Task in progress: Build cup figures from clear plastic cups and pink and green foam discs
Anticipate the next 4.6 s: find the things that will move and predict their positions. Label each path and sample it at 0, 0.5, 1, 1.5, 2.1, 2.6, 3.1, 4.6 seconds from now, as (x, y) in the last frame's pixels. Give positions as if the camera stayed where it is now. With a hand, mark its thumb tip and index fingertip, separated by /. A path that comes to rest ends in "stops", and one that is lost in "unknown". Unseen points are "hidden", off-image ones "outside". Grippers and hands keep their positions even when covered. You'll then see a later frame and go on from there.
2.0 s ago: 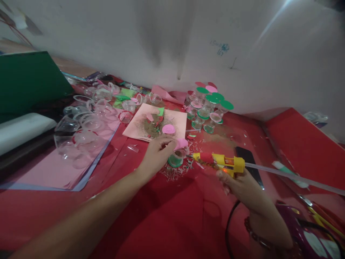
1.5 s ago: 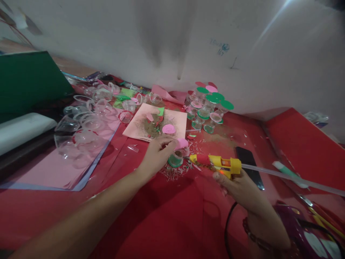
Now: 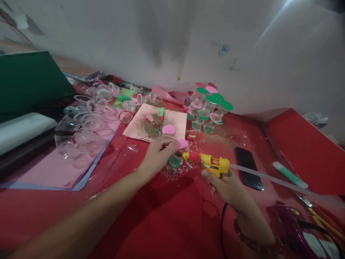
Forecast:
yellow hot glue gun: (211, 161) (211, 160) (209, 160) (209, 161) (211, 161) (214, 163) (215, 164) (225, 166)
right hand: (199, 170)/(200, 175) (200, 166)/(203, 174) (197, 166)/(199, 174) (195, 170)/(201, 177) (197, 172)/(202, 178) (200, 172)/(203, 177) (202, 175)/(205, 179) (211, 176)/(224, 188)

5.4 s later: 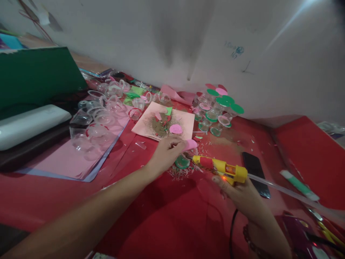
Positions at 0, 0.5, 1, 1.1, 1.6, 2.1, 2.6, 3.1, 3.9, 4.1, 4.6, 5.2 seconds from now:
yellow hot glue gun: (226, 168) (248, 156) (223, 159) (223, 159) (215, 158) (225, 149) (233, 155) stops
pink foam disc: (190, 145) (191, 147) (192, 150) (192, 151) (194, 153) (193, 150) (194, 157) (191, 154) (190, 155) (189, 155) (188, 154) (186, 152)
right hand: (210, 176)/(213, 180) (229, 162)/(228, 170) (215, 162)/(216, 163) (214, 162)/(216, 164) (212, 166)/(217, 159) (223, 156)/(228, 150) (211, 157)/(199, 154) (206, 164)/(192, 161) (202, 168)/(190, 163) (203, 168)/(190, 163) (218, 157)/(212, 154) (183, 176)/(186, 150)

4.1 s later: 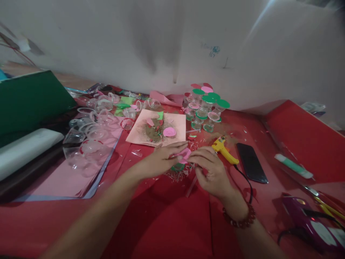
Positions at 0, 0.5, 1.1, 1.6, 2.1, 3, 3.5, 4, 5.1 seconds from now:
left hand: (185, 155)/(193, 149) (151, 122)/(150, 138) (164, 133)/(163, 136) (170, 142)/(174, 141) (177, 146)/(181, 144) (194, 173)/(197, 149) (181, 146)/(184, 131) (184, 157)/(178, 130) (191, 165)/(188, 145)
right hand: (199, 166)/(185, 163) (209, 154)/(204, 151) (181, 177)/(179, 151) (204, 155)/(201, 144) (199, 161)/(187, 153) (199, 162)/(188, 158) (206, 157)/(195, 153) (207, 156)/(197, 149) (199, 156)/(194, 154)

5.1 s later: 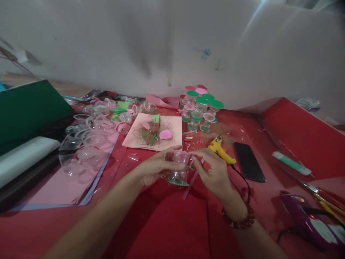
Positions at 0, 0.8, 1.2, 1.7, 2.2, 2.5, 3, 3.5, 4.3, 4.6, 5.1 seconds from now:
left hand: (185, 167)/(184, 147) (179, 162)/(185, 162) (178, 158)/(183, 158) (177, 157)/(182, 157) (176, 156)/(181, 156) (177, 155)/(181, 156) (177, 155)/(182, 157) (178, 155)/(181, 157) (181, 160)/(185, 159) (181, 160)/(184, 159) (180, 156)/(183, 156)
right hand: (194, 158)/(188, 156) (191, 162)/(184, 159) (210, 152)/(209, 149) (210, 150)/(207, 150) (210, 148)/(206, 155) (208, 149)/(206, 151) (206, 149)/(204, 149) (199, 153)/(198, 151) (189, 160)/(185, 161) (191, 157)/(189, 154) (198, 154)/(198, 153)

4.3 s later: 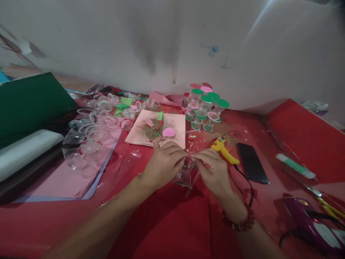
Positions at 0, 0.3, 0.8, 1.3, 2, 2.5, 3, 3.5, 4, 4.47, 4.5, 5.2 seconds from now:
left hand: (185, 158)/(189, 158) (185, 159)/(188, 157) (184, 155)/(187, 154) (183, 154)/(186, 154) (182, 155)/(188, 154) (182, 152)/(188, 152) (184, 159)/(190, 158) (185, 157)/(189, 156) (185, 158)/(190, 145) (185, 153)/(188, 156) (185, 154)/(188, 156) (187, 158)/(191, 160)
right hand: (193, 158)/(189, 159) (196, 156)/(193, 153) (203, 153)/(203, 152) (207, 152)/(205, 160) (197, 155)/(194, 159) (199, 155)/(196, 156) (197, 157)/(193, 159) (200, 155)/(196, 157) (198, 158)/(193, 159) (198, 157)/(194, 158) (198, 157)/(194, 158) (195, 157)/(193, 161)

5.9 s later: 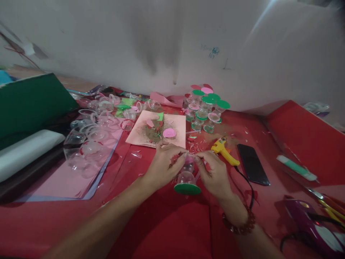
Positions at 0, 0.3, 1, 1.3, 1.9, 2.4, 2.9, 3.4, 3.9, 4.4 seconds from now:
right hand: (196, 158)/(193, 161) (197, 158)/(193, 161) (196, 158)/(193, 160) (196, 158)/(192, 161) (198, 158)/(193, 159) (196, 158)/(193, 162) (202, 156)/(194, 159) (221, 154)/(214, 169) (204, 154)/(203, 154) (196, 158)/(196, 148)

